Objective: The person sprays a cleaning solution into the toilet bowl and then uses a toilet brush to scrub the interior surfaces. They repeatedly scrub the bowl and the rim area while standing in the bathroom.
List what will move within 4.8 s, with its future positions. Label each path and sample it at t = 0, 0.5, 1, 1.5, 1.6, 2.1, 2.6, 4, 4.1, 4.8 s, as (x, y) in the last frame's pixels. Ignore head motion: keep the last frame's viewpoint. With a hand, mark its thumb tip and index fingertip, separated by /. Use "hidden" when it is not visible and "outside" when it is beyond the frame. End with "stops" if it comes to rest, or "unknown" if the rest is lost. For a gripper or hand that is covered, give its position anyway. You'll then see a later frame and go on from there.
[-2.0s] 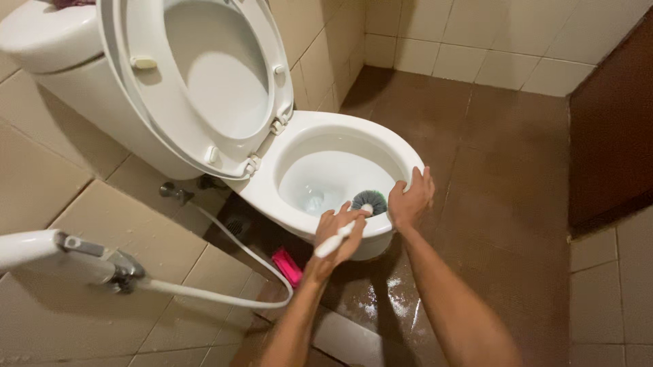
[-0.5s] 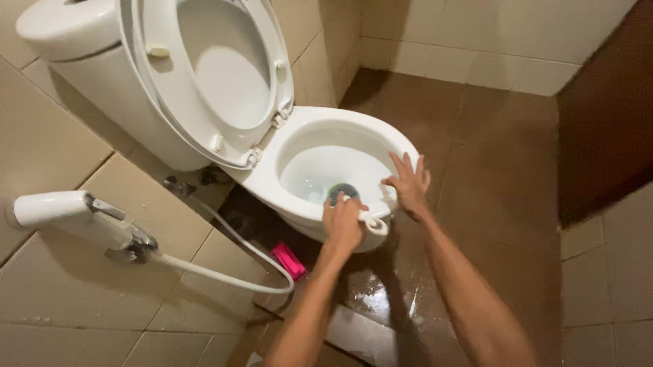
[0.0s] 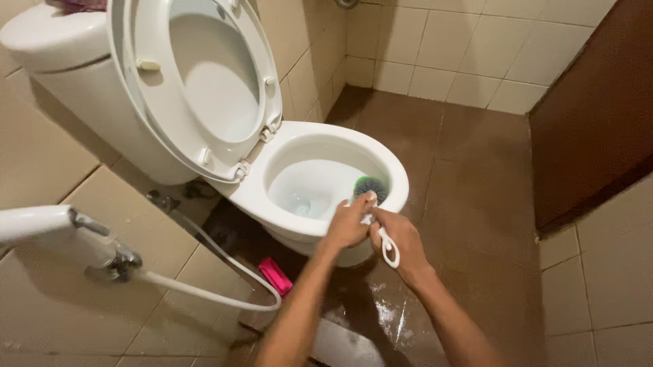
white toilet brush with green and grey bristles: (375, 214) (367, 184) (364, 176) (365, 179) (356, 174) (377, 188) (344, 171) (343, 171) (357, 172) (364, 177)
left hand: (371, 224)/(371, 200) (312, 194)/(305, 180) (311, 194)/(301, 175) (311, 191)/(301, 163) stops
right hand: (373, 221)/(369, 209) (371, 207)/(365, 189) (373, 199)/(366, 185) (369, 200)/(366, 189) (360, 192)/(358, 182) (386, 207)/(378, 195) (353, 192)/(346, 177) (350, 194)/(341, 177) (365, 194)/(357, 179) (370, 193)/(365, 184)

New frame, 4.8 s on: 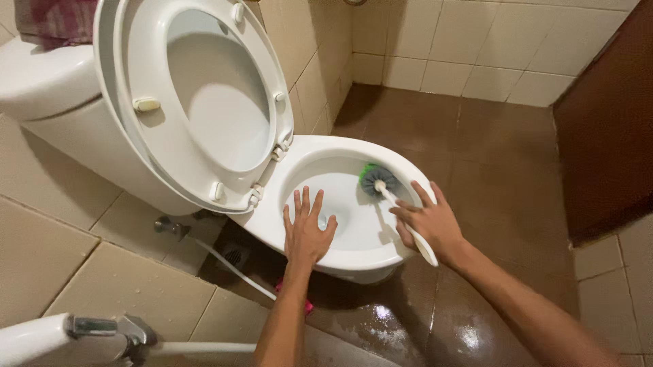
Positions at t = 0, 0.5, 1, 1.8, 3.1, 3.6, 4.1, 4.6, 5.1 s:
white toilet brush with green and grey bristles: (393, 204) (376, 193) (415, 235) (366, 197) (349, 194) (408, 225) (368, 196) (387, 201) (405, 218)
right hand: (402, 223)/(395, 211) (383, 212)/(376, 200) (426, 258)/(414, 239) (374, 217)/(368, 203) (362, 216)/(354, 202) (415, 249)/(409, 230) (381, 220)/(370, 204) (396, 223)/(390, 209) (412, 242)/(405, 228)

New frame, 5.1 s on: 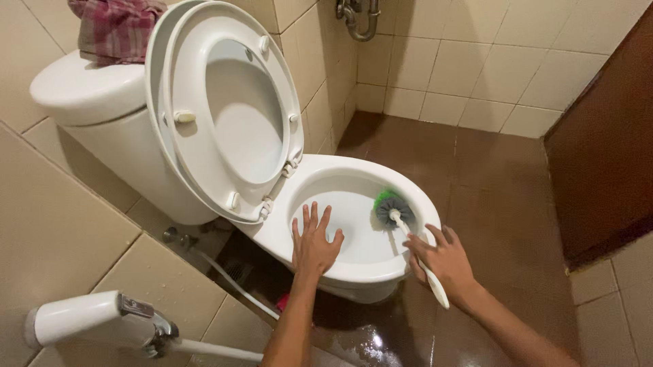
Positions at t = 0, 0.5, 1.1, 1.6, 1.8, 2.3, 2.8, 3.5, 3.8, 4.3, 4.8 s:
white toilet brush with green and grey bristles: (407, 234) (372, 214) (402, 236) (380, 215) (402, 226) (398, 228) (372, 205) (387, 238) (356, 228) (392, 221) (417, 237)
left hand: (340, 233)/(327, 206) (340, 233)/(328, 206) (340, 232)/(327, 206) (339, 232)/(327, 206) (340, 233)/(328, 207) (339, 232)/(327, 207) (340, 232)/(328, 205) (324, 224)/(317, 200) stops
right hand: (414, 257)/(407, 244) (379, 233)/(374, 221) (409, 263)/(402, 243) (396, 246)/(380, 221) (410, 246)/(402, 233) (404, 241)/(398, 231) (380, 221)/(373, 213) (396, 252)/(387, 246) (363, 237)/(355, 233) (404, 235)/(394, 225) (430, 258)/(417, 242)

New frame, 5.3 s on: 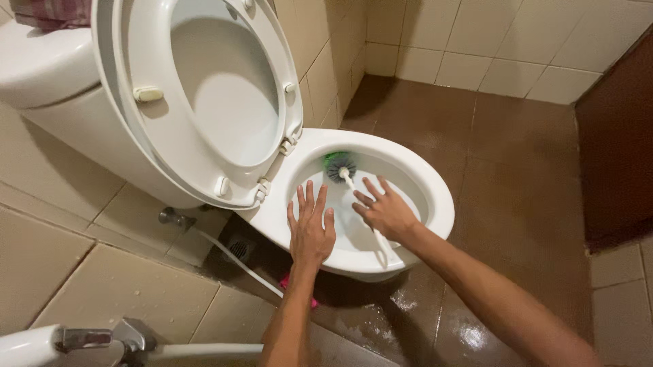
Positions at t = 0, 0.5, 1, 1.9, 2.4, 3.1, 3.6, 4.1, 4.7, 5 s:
white toilet brush with green and grey bristles: (355, 194) (409, 202) (418, 219) (417, 218) (419, 219) (347, 196) (359, 191) (433, 220) (427, 215) (377, 191)
left hand: (329, 211)/(323, 185) (331, 209)/(325, 182) (331, 210)/(323, 185) (333, 212)/(325, 185) (317, 213)/(294, 186) stops
right hand: (367, 222)/(355, 204) (418, 231)/(409, 215) (427, 244)/(418, 229) (434, 251)/(419, 225) (426, 243)/(419, 227) (370, 222)/(348, 213) (381, 216)/(355, 203) (450, 238)/(433, 229) (438, 231)/(423, 224) (386, 214)/(376, 203)

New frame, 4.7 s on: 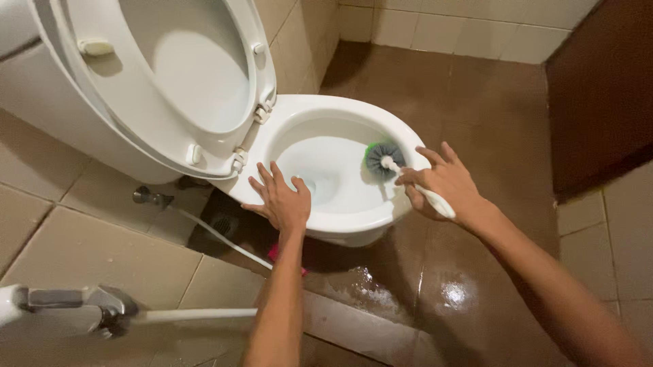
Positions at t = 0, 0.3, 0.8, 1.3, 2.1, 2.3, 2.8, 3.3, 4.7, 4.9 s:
white toilet brush with green and grey bristles: (404, 175) (354, 157) (322, 171) (399, 185) (354, 161) (375, 165) (384, 172) (368, 159) (326, 199) (330, 205)
left hand: (294, 182)/(271, 164) (294, 179)/(271, 163) (296, 180)/(272, 163) (295, 181)/(272, 163) (297, 181)/(277, 163) (297, 180)/(278, 163) (315, 181)/(295, 153) (312, 182)/(297, 150) (341, 226)/(331, 207) (332, 213)/(332, 200)
right hand: (414, 190)/(400, 185) (365, 179)/(354, 169) (334, 185)/(321, 178) (420, 219)/(398, 194) (368, 183)/(356, 172) (387, 188)/(380, 178) (394, 200)/(386, 186) (378, 193)/(367, 170) (326, 213)/(336, 188) (322, 211)/(338, 184)

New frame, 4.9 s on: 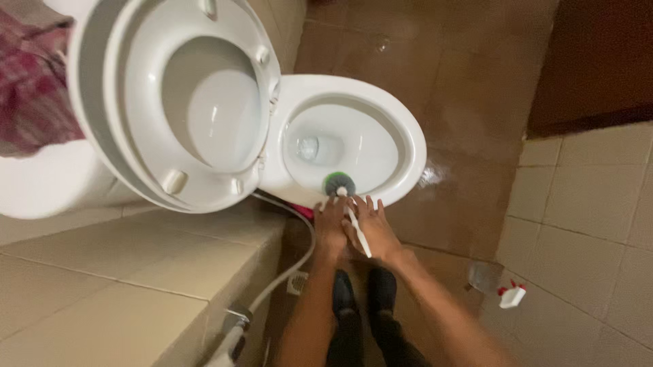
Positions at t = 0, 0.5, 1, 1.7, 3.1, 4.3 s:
white toilet brush with green and grey bristles: (348, 207) (319, 204) (320, 194) (320, 193) (344, 210) (323, 145)
left hand: (349, 209)/(347, 194) (325, 200)/(323, 191) (324, 186)/(321, 179) (324, 189)/(323, 180) (343, 205)/(345, 193) (327, 144)/(325, 135)
right hand: (346, 222)/(354, 193) (356, 210)/(397, 164) (356, 212)/(396, 164) (355, 213)/(392, 165) (354, 212)/(393, 165) (372, 207)/(412, 152)

